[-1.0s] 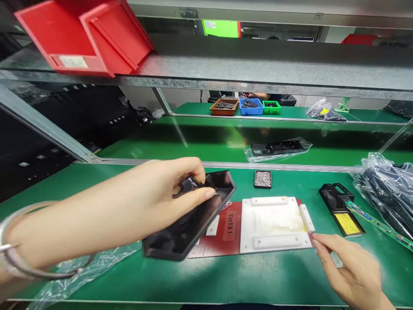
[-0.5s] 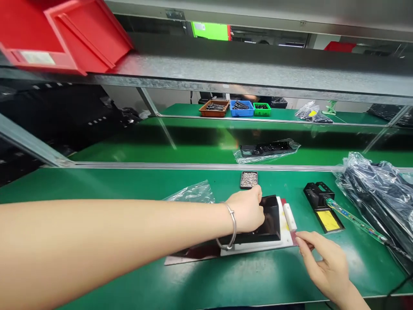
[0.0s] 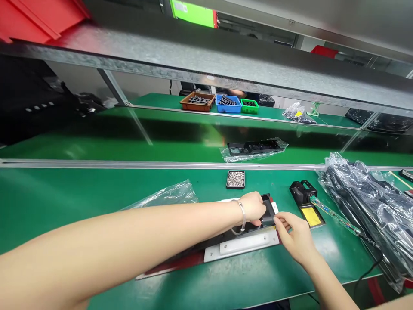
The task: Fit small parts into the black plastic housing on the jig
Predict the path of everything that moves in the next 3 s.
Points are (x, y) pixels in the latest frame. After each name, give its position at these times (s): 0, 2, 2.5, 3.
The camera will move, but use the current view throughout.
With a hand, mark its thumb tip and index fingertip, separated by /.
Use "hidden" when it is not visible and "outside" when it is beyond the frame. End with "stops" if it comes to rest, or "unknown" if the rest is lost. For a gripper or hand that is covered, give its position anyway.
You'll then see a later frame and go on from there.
long black plastic housing: (216, 236) hidden (258, 215) (258, 215)
right hand: (278, 215)/(273, 222) (226, 182)/(229, 178) (232, 179)/(234, 179) (228, 198)/(228, 199)

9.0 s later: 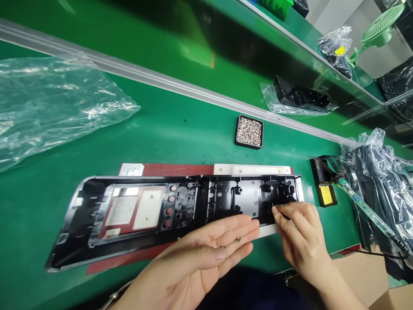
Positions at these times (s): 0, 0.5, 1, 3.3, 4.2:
left hand: (219, 246)/(240, 221) (221, 246)/(240, 221) (215, 241)/(243, 211) (244, 256)/(259, 245) (242, 254)/(257, 240)
right hand: (287, 218)/(271, 212) (285, 208)/(274, 210) (282, 210)/(272, 213) (254, 206)/(237, 217) (257, 224)/(240, 217)

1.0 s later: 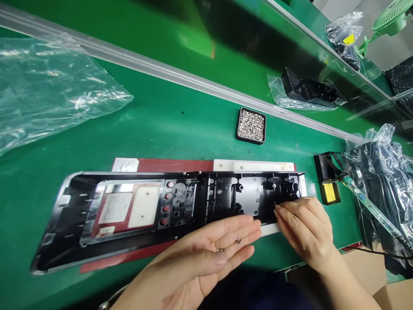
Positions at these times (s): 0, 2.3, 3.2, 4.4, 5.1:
left hand: (215, 241)/(244, 209) (245, 258)/(260, 244) (243, 255)/(258, 238) (241, 248)/(260, 241) (241, 260)/(256, 264)
right hand: (285, 209)/(274, 212) (256, 204)/(237, 216) (259, 226)/(241, 216) (255, 215)/(240, 229) (259, 187)/(238, 192)

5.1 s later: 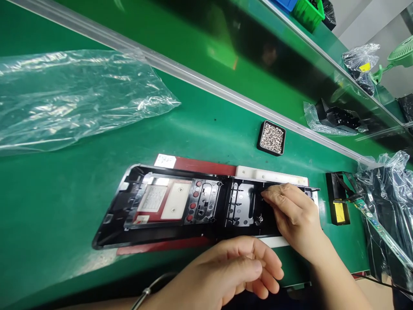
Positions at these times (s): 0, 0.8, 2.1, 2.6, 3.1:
left hand: (263, 265)/(271, 273) (261, 264)/(269, 274) (257, 185)/(260, 177) (242, 206)/(261, 193) (238, 202)/(256, 189)
right hand: (278, 196)/(261, 198) (277, 197)/(262, 203) (337, 242)/(333, 242) (342, 245)/(331, 239) (373, 223)/(365, 225)

